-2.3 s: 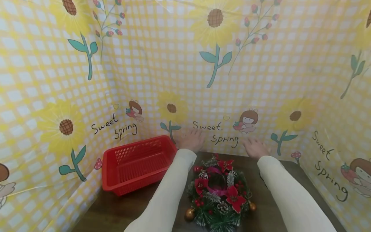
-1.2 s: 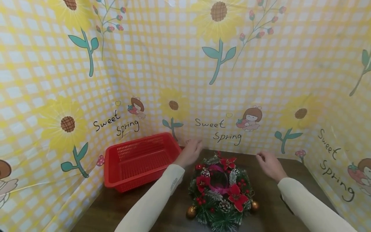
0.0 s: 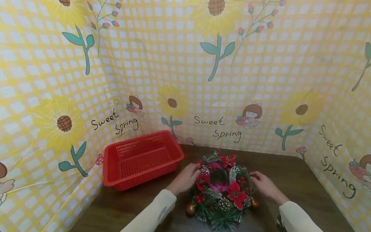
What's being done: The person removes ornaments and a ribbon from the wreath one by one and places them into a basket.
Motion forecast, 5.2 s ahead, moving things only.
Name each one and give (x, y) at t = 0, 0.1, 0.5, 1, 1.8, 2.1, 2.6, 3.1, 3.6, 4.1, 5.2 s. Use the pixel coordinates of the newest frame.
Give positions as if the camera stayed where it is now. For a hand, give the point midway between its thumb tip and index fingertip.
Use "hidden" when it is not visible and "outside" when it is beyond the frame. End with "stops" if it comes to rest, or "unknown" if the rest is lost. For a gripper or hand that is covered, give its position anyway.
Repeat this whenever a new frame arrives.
red ball ornament: (199, 166) (199, 166) (199, 166) hidden hidden hidden hidden hidden hidden hidden (202, 156)
left hand: (194, 168) (194, 170) (194, 172) (197, 165) (199, 161) (202, 165) (204, 164) (204, 166) (204, 166) (209, 164) (195, 146)

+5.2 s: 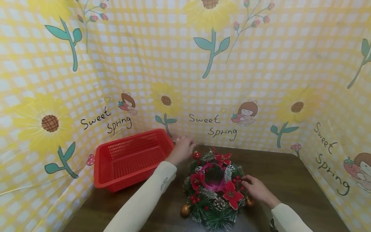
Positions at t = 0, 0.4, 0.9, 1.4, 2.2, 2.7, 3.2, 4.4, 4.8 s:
Christmas wreath with red flowers: (217, 188) (217, 188) (217, 188) (217, 188) (217, 188) (217, 188) (216, 185) (218, 183) (218, 180)
red ball ornament: (197, 155) (175, 149) (159, 154) (152, 162) hidden hidden hidden hidden hidden
gold ball ornament: (185, 211) (185, 211) (185, 211) (185, 211) (185, 211) (185, 211) (184, 204) hidden (184, 171)
gold ball ornament: (250, 202) (250, 202) (250, 202) (250, 202) (250, 202) (250, 202) (247, 203) (236, 211) (227, 212)
left hand: (190, 145) (169, 139) (152, 144) (145, 152) (170, 154) (189, 181) (192, 176) (188, 184) (187, 179)
right hand: (234, 180) (234, 180) (234, 180) (234, 180) (238, 180) (238, 172) (236, 176) (238, 175) (240, 178)

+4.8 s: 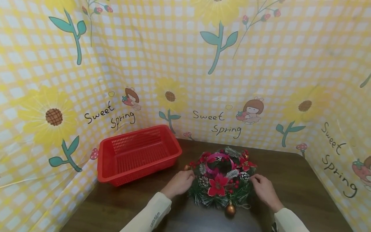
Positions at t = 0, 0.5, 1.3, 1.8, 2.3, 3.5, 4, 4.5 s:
gold ball ornament: (187, 168) hidden hidden hidden hidden (185, 156) (162, 147) (161, 150)
left hand: (190, 177) (185, 168) (186, 165) (185, 164) (185, 164) (177, 147) (155, 137) (149, 144)

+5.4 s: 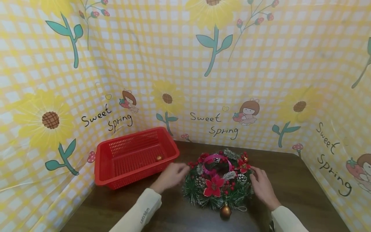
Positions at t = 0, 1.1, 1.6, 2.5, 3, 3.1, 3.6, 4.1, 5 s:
gold ball ornament: (225, 211) (203, 199) (201, 193) (193, 182) (193, 183) (193, 183) (194, 183) (197, 182) (179, 158)
left hand: (182, 171) (185, 174) (189, 179) (189, 169) (194, 173) (194, 173) (194, 173) (197, 169) (173, 147)
right hand: (243, 170) (247, 172) (239, 169) (237, 176) stops

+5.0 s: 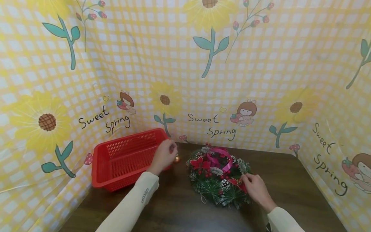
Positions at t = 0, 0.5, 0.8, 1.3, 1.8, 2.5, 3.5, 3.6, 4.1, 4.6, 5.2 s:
gold ball ornament: (177, 159) (159, 157) (155, 159) hidden hidden hidden hidden hidden hidden hidden hidden
gold ball ornament: hidden hidden hidden hidden hidden (258, 196) (246, 208) (244, 209) (216, 210) (213, 209) (202, 203)
left hand: (171, 148) (153, 146) (149, 149) (150, 151) (185, 168) (196, 180) (197, 180) (196, 178) (192, 172) (193, 178) (192, 172)
right hand: (234, 176) (234, 176) (235, 176) (235, 176) (244, 163) (243, 169) (238, 168) (237, 169) (234, 177) (242, 169) (237, 178)

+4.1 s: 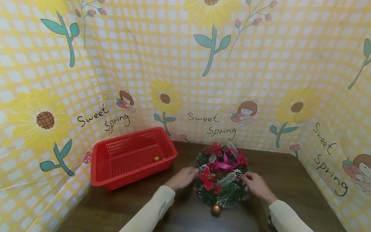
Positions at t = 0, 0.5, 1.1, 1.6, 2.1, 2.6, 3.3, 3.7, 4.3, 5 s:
gold ball ornament: (216, 209) (213, 209) (202, 203) (198, 199) stops
left hand: (192, 171) (192, 177) (192, 171) (190, 166) (198, 177) (198, 182) (198, 182) (196, 181) (197, 187) (197, 185)
right hand: (234, 177) (242, 169) (237, 177) stops

